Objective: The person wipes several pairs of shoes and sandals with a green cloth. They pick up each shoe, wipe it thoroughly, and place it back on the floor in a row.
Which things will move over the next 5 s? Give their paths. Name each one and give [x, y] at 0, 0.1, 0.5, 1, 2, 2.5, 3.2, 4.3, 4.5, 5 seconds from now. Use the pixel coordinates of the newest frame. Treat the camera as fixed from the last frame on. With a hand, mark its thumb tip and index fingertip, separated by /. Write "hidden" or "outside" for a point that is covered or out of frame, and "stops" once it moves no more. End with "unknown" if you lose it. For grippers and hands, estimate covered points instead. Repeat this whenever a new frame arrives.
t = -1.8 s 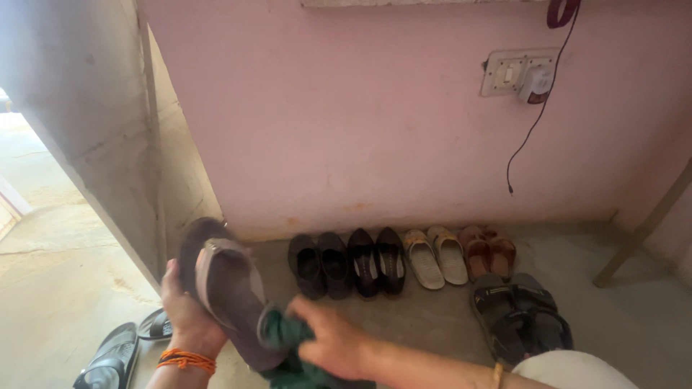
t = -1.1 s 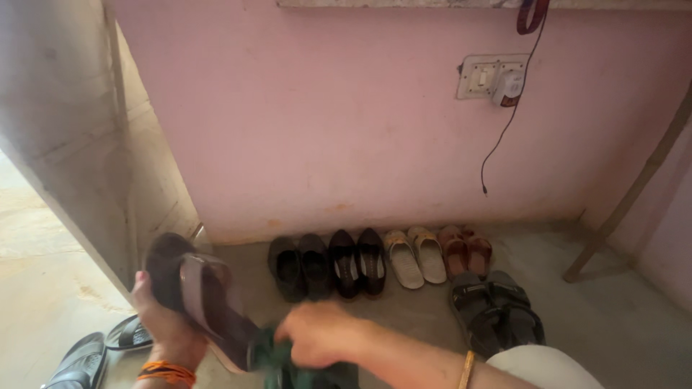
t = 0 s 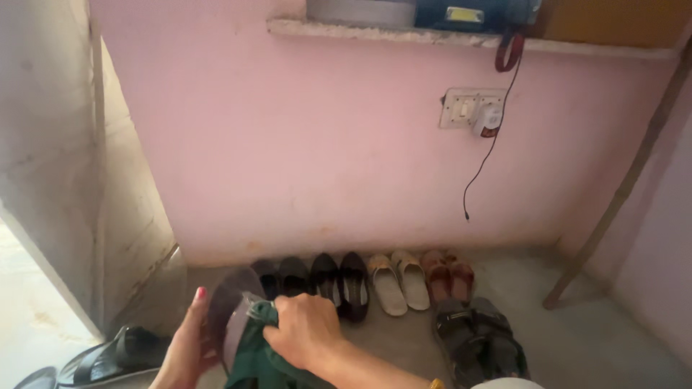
mauve thong sandal: [238, 330] [248, 329] [252, 339] [234, 337] [219, 303] [231, 326] [265, 341] [228, 336] [241, 346] [249, 360]
green cloth: [263, 354] [273, 352] [282, 358] [292, 348] [303, 332] [293, 316] [320, 270] [352, 318] [304, 309] [290, 346]
left hand: [201, 293]/[228, 293] [197, 300]/[204, 312] [204, 337]/[194, 304] [230, 314]/[230, 328] [211, 282]/[219, 284] [224, 300]/[234, 302] [271, 324]/[270, 321] [252, 328]/[235, 316] [262, 321]/[250, 316] [270, 322]/[257, 319]
right hand: [267, 325]/[282, 317] [275, 323]/[289, 316] [280, 325]/[292, 317] [291, 317]/[293, 279] [291, 380]/[283, 370] [297, 295]/[299, 276] [321, 241]/[320, 221] [362, 270]/[349, 245] [309, 298]/[310, 276] [283, 309]/[288, 284]

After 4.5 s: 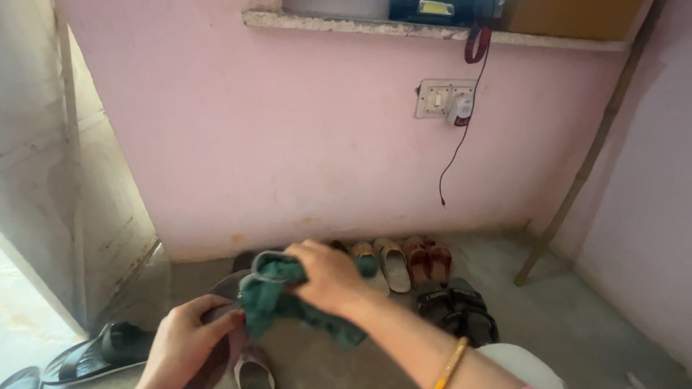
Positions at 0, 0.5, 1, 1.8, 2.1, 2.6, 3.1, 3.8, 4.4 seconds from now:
mauve thong sandal: [222, 337] [230, 350] [228, 346] [220, 331] [220, 333] [205, 329] [230, 333] [249, 350] [257, 335]
green cloth: [283, 297] [270, 333] [278, 318] [280, 348] [264, 356] [308, 314] [282, 335] [286, 346] [301, 338]
left hand: [242, 311]/[229, 309] [249, 312]/[237, 310] [242, 312]/[235, 317] [211, 302]/[213, 304] [216, 302]/[217, 309] [193, 312]/[198, 318] [225, 309]/[234, 308] [243, 312]/[245, 305] [230, 300]/[228, 306]
right hand: [287, 287]/[288, 265] [262, 299]/[266, 274] [280, 267]/[286, 255] [263, 333]/[251, 298] [266, 327]/[247, 314] [288, 279]/[300, 264] [247, 289]/[263, 282] [260, 282]/[283, 280] [276, 276]/[291, 272]

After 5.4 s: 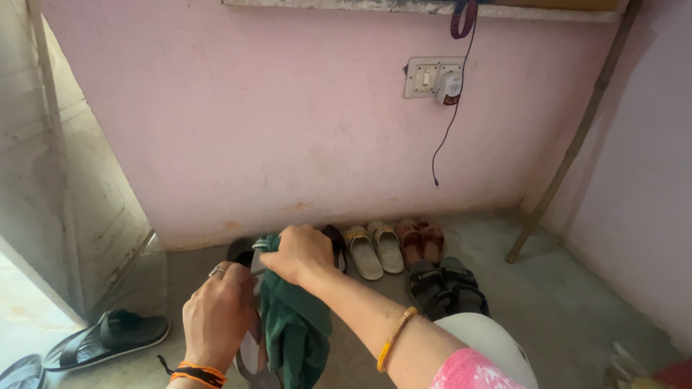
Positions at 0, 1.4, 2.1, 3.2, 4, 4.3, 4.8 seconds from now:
mauve thong sandal: [257, 319] [250, 308] [221, 303] [226, 285] [171, 250] [215, 275] [181, 270]
green cloth: [292, 319] [294, 304] [278, 302] [268, 311] [257, 350] [277, 311] [291, 371]
left hand: [248, 282]/[247, 280] [236, 289]/[234, 277] [218, 273]/[221, 286] [215, 259]/[223, 253] [139, 224]/[154, 219] [205, 247]/[214, 243] [153, 245]/[164, 242]
right hand: [266, 256]/[285, 258] [255, 259]/[273, 254] [291, 245]/[278, 229] [257, 290]/[269, 283] [281, 344]/[275, 333] [264, 277]/[273, 235] [282, 320]/[278, 312]

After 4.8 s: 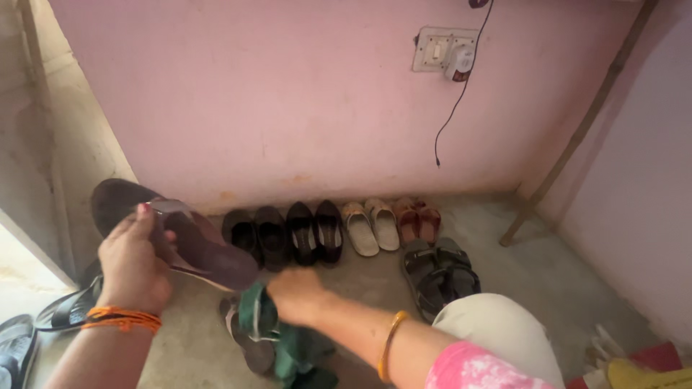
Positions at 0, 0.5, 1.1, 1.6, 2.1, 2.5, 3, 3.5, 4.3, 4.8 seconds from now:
mauve thong sandal: [176, 236] [203, 237] [190, 233] [202, 225] [227, 242] [231, 251] [192, 234] [187, 241] [189, 255] [220, 238]
green cloth: [283, 340] [267, 322] [269, 328] [253, 333] [269, 332] [263, 336] [259, 354] [247, 345] [263, 320] [269, 308]
left hand: [147, 208]/[159, 205] [197, 211]/[205, 213] [198, 218]/[212, 219] [259, 237]/[222, 203] [223, 209]/[240, 208] [228, 219]/[245, 221] [172, 206]/[179, 204] [169, 218]/[172, 213] [173, 225]/[180, 226] [196, 223]/[204, 219]
right hand: [277, 291]/[273, 283] [251, 277]/[245, 261] [240, 276]/[227, 246] [250, 238]/[250, 250] [238, 259]/[246, 258] [244, 266]/[249, 268] [262, 322]/[259, 312] [247, 325]/[246, 307] [251, 268]/[263, 257] [264, 250]/[263, 233]

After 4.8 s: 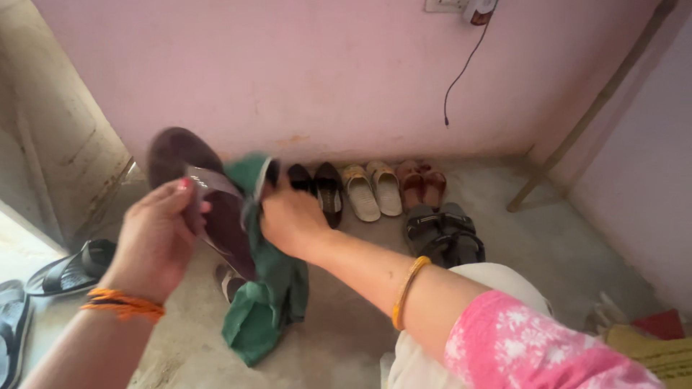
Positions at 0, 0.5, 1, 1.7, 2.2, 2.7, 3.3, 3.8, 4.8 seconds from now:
mauve thong sandal: [211, 203] [237, 252] [223, 224] [216, 209] [229, 245] [222, 217] [222, 248] [240, 274] [213, 260]
green cloth: [268, 276] [268, 258] [297, 283] [264, 321] [293, 274] [293, 307] [292, 269] stops
left hand: [182, 187]/[191, 183] [219, 206]/[223, 202] [201, 201]/[214, 199] [193, 196]/[207, 193] [219, 221]/[228, 214] [198, 195]/[210, 194] [198, 219]/[213, 220] [243, 230]/[250, 230] [271, 267]/[257, 231]
right hand: [260, 215]/[259, 197] [246, 203]/[241, 173] [285, 202]/[274, 184] [264, 295]/[267, 290] [268, 217]/[262, 190] [297, 262]/[301, 258] [285, 217]/[288, 201] [266, 239]/[270, 203] [271, 239]/[284, 219]

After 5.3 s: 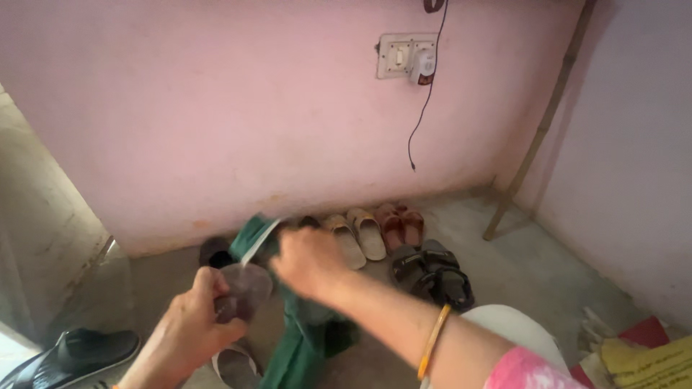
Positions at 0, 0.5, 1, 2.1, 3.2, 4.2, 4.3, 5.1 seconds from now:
mauve thong sandal: [227, 308] [242, 320] [237, 333] [195, 326] [217, 313] [184, 322] [183, 314] [181, 335]
green cloth: [301, 319] [300, 302] [295, 335] [287, 368] [277, 319] [265, 303] [234, 322] [230, 363]
left hand: [243, 317]/[222, 282] [255, 315]/[232, 293] [261, 327]/[246, 298] [187, 283]/[176, 276] [169, 265]/[211, 262] [111, 282]/[165, 264] [147, 279]/[213, 272] [142, 285]/[196, 280]
right hand: [277, 260]/[292, 255] [290, 235]/[294, 231] [256, 301]/[273, 285] [269, 346]/[263, 336] [237, 294]/[228, 265] [218, 256]/[226, 237] [203, 274]/[206, 245] [198, 320]/[190, 305]

